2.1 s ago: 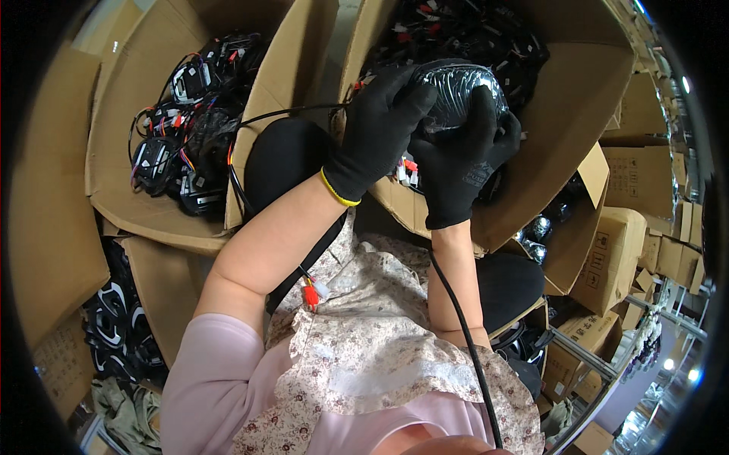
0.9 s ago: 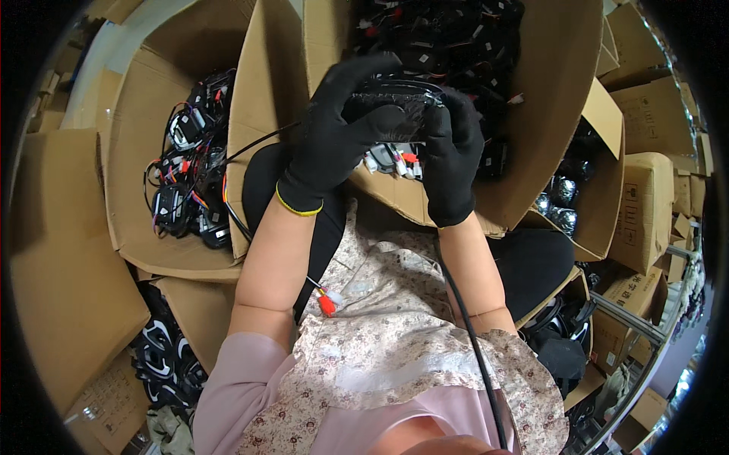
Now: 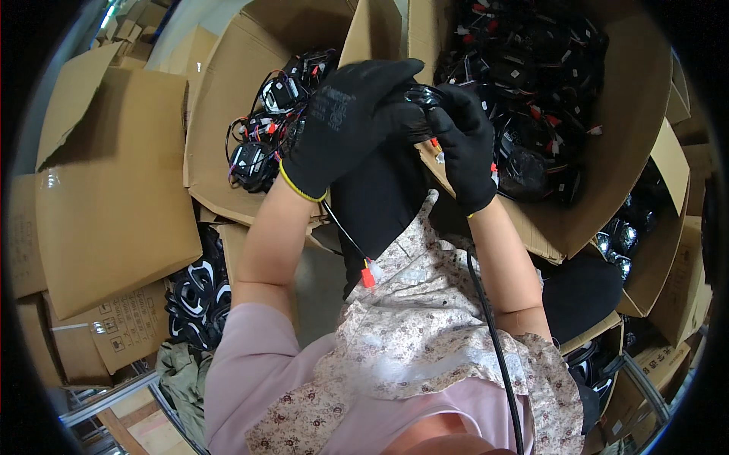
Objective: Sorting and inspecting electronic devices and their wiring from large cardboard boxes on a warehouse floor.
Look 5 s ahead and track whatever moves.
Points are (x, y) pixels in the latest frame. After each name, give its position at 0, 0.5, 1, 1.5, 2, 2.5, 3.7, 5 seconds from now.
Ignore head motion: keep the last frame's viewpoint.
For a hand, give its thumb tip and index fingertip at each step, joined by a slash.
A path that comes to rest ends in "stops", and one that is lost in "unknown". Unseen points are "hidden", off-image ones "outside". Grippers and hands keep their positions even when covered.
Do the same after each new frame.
black display unit with film-wrapped cover and wires: (408, 108) (392, 116) (395, 131) (397, 105) (404, 105) (404, 114) (218, 164) (293, 81)
left hand: (407, 116)/(414, 76) (403, 121)/(402, 70) (396, 161)/(410, 132) (373, 98)/(363, 66) (405, 98)/(407, 80) (407, 98)/(410, 89) (172, 116)/(201, 100) (219, 54)/(262, 30)
right hand: (431, 113)/(435, 95) (414, 131)/(423, 107) (412, 166)/(416, 148) (419, 120)/(433, 94) (410, 123)/(429, 88) (415, 120)/(430, 94) (426, 68)/(429, 46) (514, 19)/(499, 16)

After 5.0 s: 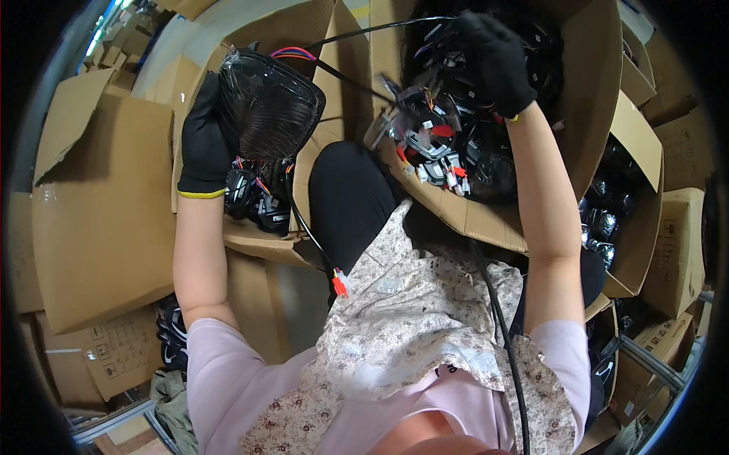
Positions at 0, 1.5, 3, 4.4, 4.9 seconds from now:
black display unit with film-wrapped cover and wires: (269, 105) (225, 91) hidden hidden hidden
black digital display unit with wires: hidden hidden (485, 132) (491, 146) (477, 106)
left hand: (205, 80)/(242, 59) (175, 94)/(207, 65) (323, 142)/(323, 116) (451, 159)/(466, 141) (467, 96)/(475, 85)
right hand: (463, 31)/(450, 31) (514, 42)/(502, 25) (524, 108)/(524, 95) (491, 134)/(496, 126) (512, 150)/(512, 131)

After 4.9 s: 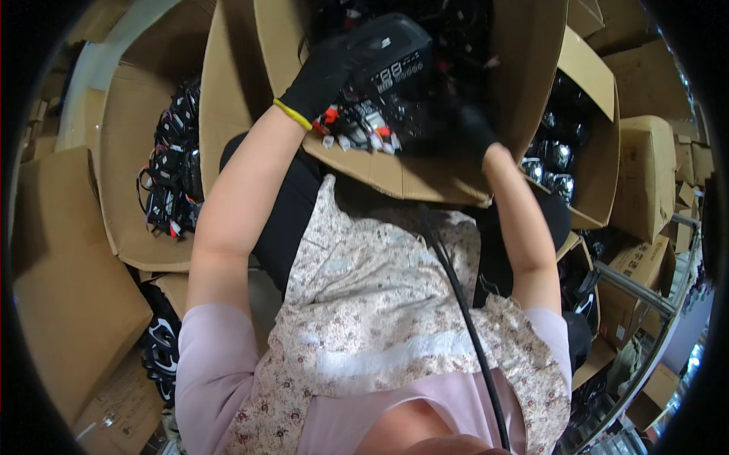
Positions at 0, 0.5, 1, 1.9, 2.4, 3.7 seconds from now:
black digital display unit with wires: (390, 57) (374, 59) (410, 52) (426, 50) (440, 57) (447, 74)
film-wrapped dark plastic cover: (431, 123) (420, 122) (447, 82) (445, 79) (457, 77) (450, 89)
left hand: (376, 48)/(385, 35) (353, 31)/(371, 29) (397, 63)/(414, 50) (405, 61)/(424, 51) (423, 95)/(436, 49) (419, 101)/(420, 74)
right hand: (440, 96)/(437, 76) (423, 128)/(407, 111) (485, 90)/(468, 80) (497, 98)/(472, 78) (506, 98)/(487, 72) (498, 87)/(495, 74)

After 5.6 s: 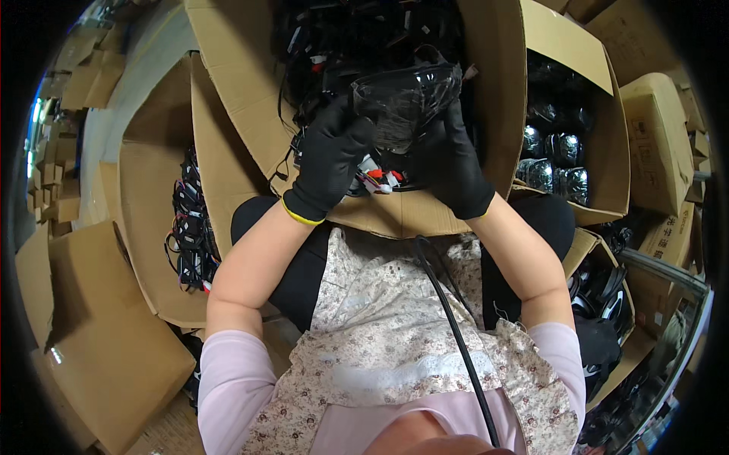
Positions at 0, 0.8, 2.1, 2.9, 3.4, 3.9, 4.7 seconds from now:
black digital display unit with wires: (404, 85) (395, 105) (424, 122) (380, 104) (82, 215) hidden hidden
film-wrapped dark plastic cover: (404, 107) (399, 124) (418, 148) (390, 114) (83, 220) hidden hidden
left hand: (394, 136)/(385, 91) (375, 120)/(375, 94) (386, 151)/(370, 115) (347, 110)/(349, 81) (85, 231)/(74, 225) (166, 192)/(154, 187) (233, 72)/(218, 75)
right hand: (457, 97)/(413, 84) (428, 126)/(430, 100) (431, 162)/(452, 142) (427, 116)/(435, 81) (417, 156)/(412, 133) (445, 173)/(440, 156) (528, 32)/(542, 41)

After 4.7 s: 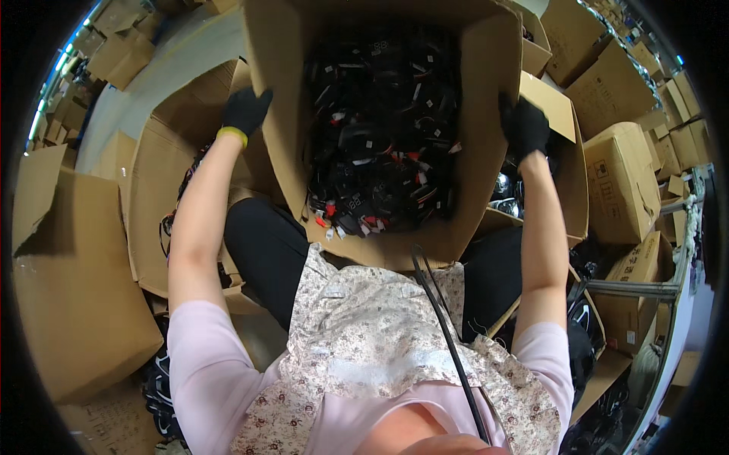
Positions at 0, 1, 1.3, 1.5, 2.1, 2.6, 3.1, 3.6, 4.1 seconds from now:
large cardboard box of wired display units: (384, 125) (378, 167) (379, 171) (378, 180) (379, 126) (394, 103) (397, 115) (399, 119) (430, 102)
left hand: (273, 102)/(257, 101) (262, 116)/(240, 115) (249, 143)/(242, 133) (239, 149)/(257, 132) (347, 50)/(346, 40) (409, 44)/(405, 39) (407, 92)/(406, 85) (415, 143)/(424, 116) outside
right hand: (501, 102)/(511, 109) (510, 100)/(521, 108) (514, 142)/(523, 141) (519, 138)/(531, 140) (507, 133)/(512, 131) (512, 133)/(515, 140) (516, 132)/(518, 138) (518, 132)/(522, 137) (513, 121)/(514, 118)

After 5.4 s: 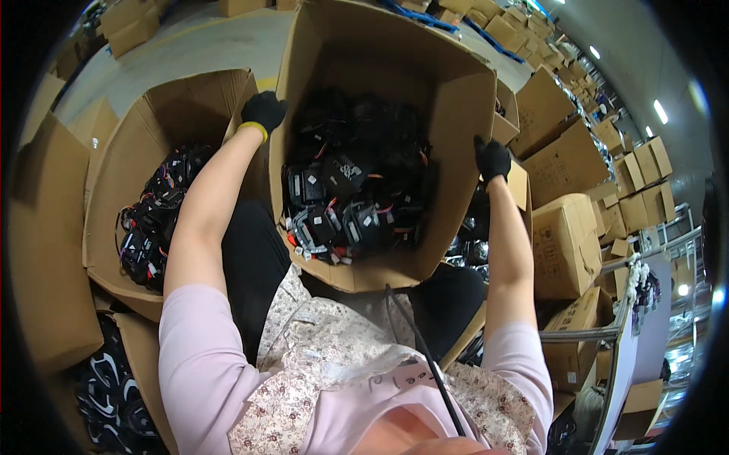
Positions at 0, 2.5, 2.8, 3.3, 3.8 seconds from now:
large cardboard box of wired display units: (364, 171) (409, 144) stops
black digital display unit with wires: hidden (349, 174) (335, 171) (336, 174) (343, 174)
flapped cardboard box of film-wrapped covers: (490, 222) (490, 222) (480, 203) (470, 206) (478, 220)
left hand: (284, 99)/(268, 102) (342, 172)/(344, 159) (325, 167)/(326, 156) (328, 170)/(328, 157) (338, 173)/(339, 160)
right hand: (476, 136)/(488, 148) (463, 211)/(459, 216) (486, 157)/(495, 155) (483, 142)/(486, 137) (445, 131)/(447, 125)

